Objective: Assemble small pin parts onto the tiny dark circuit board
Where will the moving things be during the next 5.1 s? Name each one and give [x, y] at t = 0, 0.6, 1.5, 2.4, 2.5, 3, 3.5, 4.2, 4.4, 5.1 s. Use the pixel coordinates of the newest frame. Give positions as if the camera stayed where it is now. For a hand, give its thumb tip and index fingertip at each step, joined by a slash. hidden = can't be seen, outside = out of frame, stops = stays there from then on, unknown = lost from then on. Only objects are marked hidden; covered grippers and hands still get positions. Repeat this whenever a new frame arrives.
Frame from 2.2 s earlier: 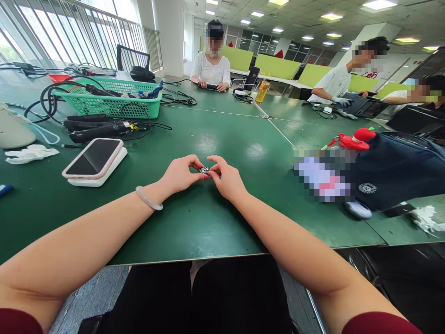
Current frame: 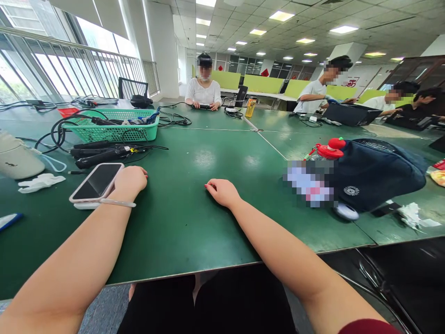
tiny dark circuit board: hidden hidden hidden hidden [182, 183] [186, 182] [189, 182] [194, 182] [193, 181] [199, 187]
left hand: [152, 176]/[148, 178] [196, 179]/[199, 178] [192, 180]/[198, 175] [188, 182]/[191, 182] [189, 181]/[192, 182] [194, 182]/[196, 184] [197, 178]/[199, 181] [193, 182]/[198, 179] [194, 184]/[199, 179] [199, 190]/[201, 183]
right hand: [206, 185]/[208, 190] [204, 185]/[208, 187] [205, 185]/[208, 187] [201, 198]/[195, 197] [203, 195]/[197, 196] [204, 197]/[198, 198] [198, 202]/[192, 190] [193, 202]/[189, 198] [197, 197]/[195, 199] [201, 185]/[201, 188]

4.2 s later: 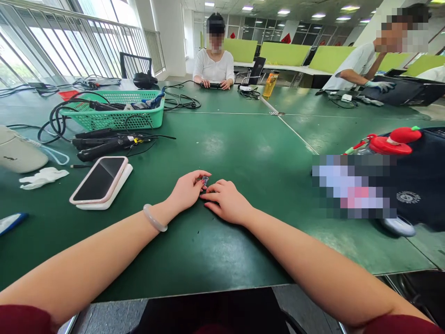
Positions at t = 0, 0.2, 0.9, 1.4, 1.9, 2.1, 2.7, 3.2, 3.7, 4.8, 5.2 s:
tiny dark circuit board: [205, 180] [205, 180] [211, 187] [211, 189] [211, 187] [211, 189] [205, 186] [203, 186] [207, 186] [208, 192] [207, 188]
left hand: [205, 181]/[210, 176] [206, 183]/[211, 177] [212, 192]/[214, 182] [213, 195]/[216, 181] [212, 193]/[215, 179] [212, 194]/[217, 181] [206, 190]/[212, 184] [205, 189]/[209, 186] [208, 189]/[212, 183] [212, 199]/[207, 191] [209, 193]/[206, 187]
right hand: [205, 205]/[200, 199] [209, 199]/[206, 200] [215, 186]/[214, 188] [214, 186]/[214, 189] [215, 188]/[217, 191] [214, 189]/[216, 191] [218, 190]/[218, 192] [222, 191]/[223, 194] [221, 192]/[223, 193] [214, 191]/[214, 193] [217, 190]/[214, 189]

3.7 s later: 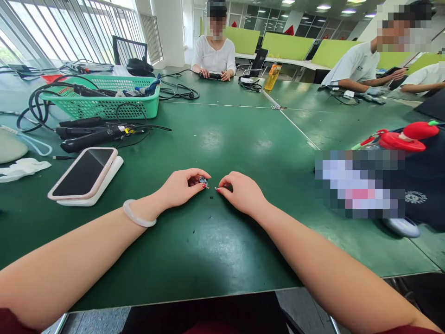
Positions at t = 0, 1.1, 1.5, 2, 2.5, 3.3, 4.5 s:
left hand: [205, 185]/[209, 178] [209, 195]/[204, 187] [205, 188]/[202, 182] [204, 183]/[200, 178] [207, 190]/[202, 183] stops
right hand: [219, 188]/[221, 189] [211, 187]/[211, 189] [214, 185]/[211, 185] [208, 186]/[210, 188] [212, 182]/[212, 185] [213, 197]/[214, 198] [212, 188]/[214, 191]

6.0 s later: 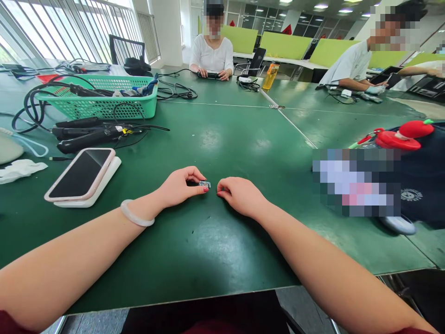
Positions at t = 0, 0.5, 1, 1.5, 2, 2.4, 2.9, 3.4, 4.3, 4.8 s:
small silver pin part: hidden hidden [225, 185] [224, 185] [211, 187] hidden hidden hidden hidden hidden
left hand: [209, 190]/[203, 182] [209, 190]/[204, 182] [209, 190]/[204, 183] [208, 193]/[205, 184] [209, 196]/[205, 186] [210, 199]/[206, 188] [209, 192]/[207, 184] [210, 192]/[213, 186] [135, 169]/[139, 168] unknown
right hand: [220, 193]/[220, 194] [217, 195]/[222, 196] [225, 187]/[222, 188] [231, 182]/[230, 187] [216, 185]/[215, 189] [214, 188]/[213, 191] [211, 190]/[213, 188] [204, 194]/[210, 192] [219, 189]/[217, 193] [219, 189]/[216, 192]

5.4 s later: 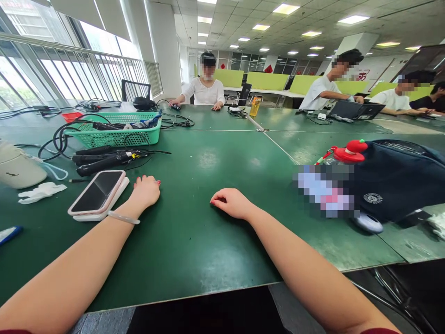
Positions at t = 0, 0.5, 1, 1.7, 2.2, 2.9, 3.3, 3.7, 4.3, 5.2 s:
tiny dark circuit board: hidden [185, 191] [189, 191] [191, 191] [192, 191] [202, 195] [204, 198] [203, 196] [202, 200] [197, 196]
left hand: [159, 182]/[157, 183] [193, 193]/[197, 192] [197, 191]/[194, 199] [194, 188]/[195, 193] [196, 189]/[199, 195] [201, 201]/[207, 188] [203, 204]/[210, 191] [204, 203]/[208, 191] [205, 206]/[209, 189] [199, 198]/[202, 192]
right hand: [214, 202]/[211, 205] [213, 201]/[211, 204] [213, 191]/[209, 182] [209, 205]/[203, 195] [208, 208]/[206, 204] [208, 196]/[205, 196] [206, 194]/[206, 199] [206, 194]/[207, 199] [203, 197]/[207, 202] [210, 204]/[207, 204]

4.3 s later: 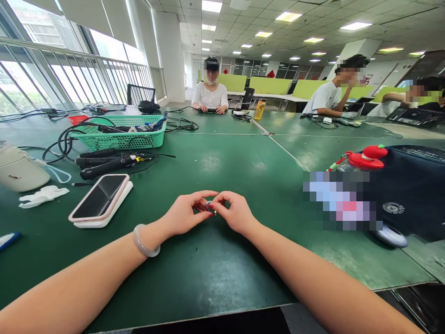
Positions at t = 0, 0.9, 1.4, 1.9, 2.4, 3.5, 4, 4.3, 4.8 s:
left hand: [213, 215]/[217, 195] [205, 205]/[209, 199] [209, 211]/[209, 204] [212, 218]/[209, 211] [204, 207]/[203, 201] [209, 214]/[209, 207] [207, 208]/[205, 202] [209, 211]/[205, 203] [211, 211]/[207, 204]
right hand: [211, 204]/[214, 209] [217, 211]/[214, 211] [217, 211]/[218, 212] [212, 209]/[210, 212] [213, 213]/[212, 213] [214, 205]/[211, 208] [214, 210]/[213, 211] [215, 203]/[214, 205] [213, 205]/[213, 205]

